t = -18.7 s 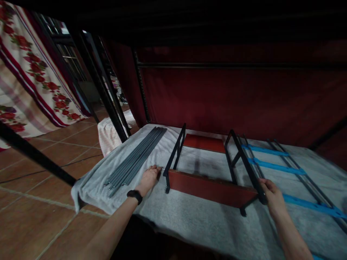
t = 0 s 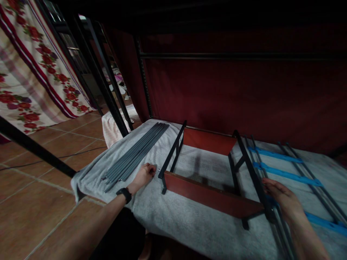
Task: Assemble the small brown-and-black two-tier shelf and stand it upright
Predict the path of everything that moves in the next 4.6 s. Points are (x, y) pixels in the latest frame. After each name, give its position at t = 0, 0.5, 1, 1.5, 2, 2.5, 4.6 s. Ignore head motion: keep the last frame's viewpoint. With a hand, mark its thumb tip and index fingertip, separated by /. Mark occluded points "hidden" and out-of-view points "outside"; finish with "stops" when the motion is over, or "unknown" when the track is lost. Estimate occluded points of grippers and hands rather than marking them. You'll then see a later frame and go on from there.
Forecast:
small silver screw: hidden (153, 169) (195, 167) (271, 164) (264, 143) hidden hidden
right hand: (266, 186)/(264, 181) (266, 180)/(263, 178) (274, 171)/(269, 170) (274, 165)/(267, 162) (268, 142)/(266, 144) (245, 137)/(244, 139) (241, 136)/(240, 137)

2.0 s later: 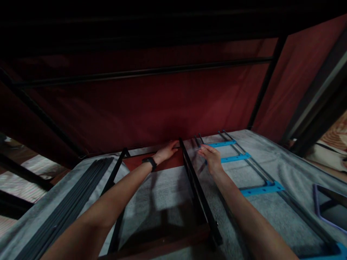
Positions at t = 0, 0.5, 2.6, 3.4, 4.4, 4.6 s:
left hand: (177, 149)/(180, 142) (181, 150)/(187, 144) stops
right hand: (201, 147)/(203, 147) (189, 144)/(189, 145) (186, 145)/(185, 146) (185, 146)/(185, 148) (187, 146)/(186, 150) (186, 145)/(188, 152)

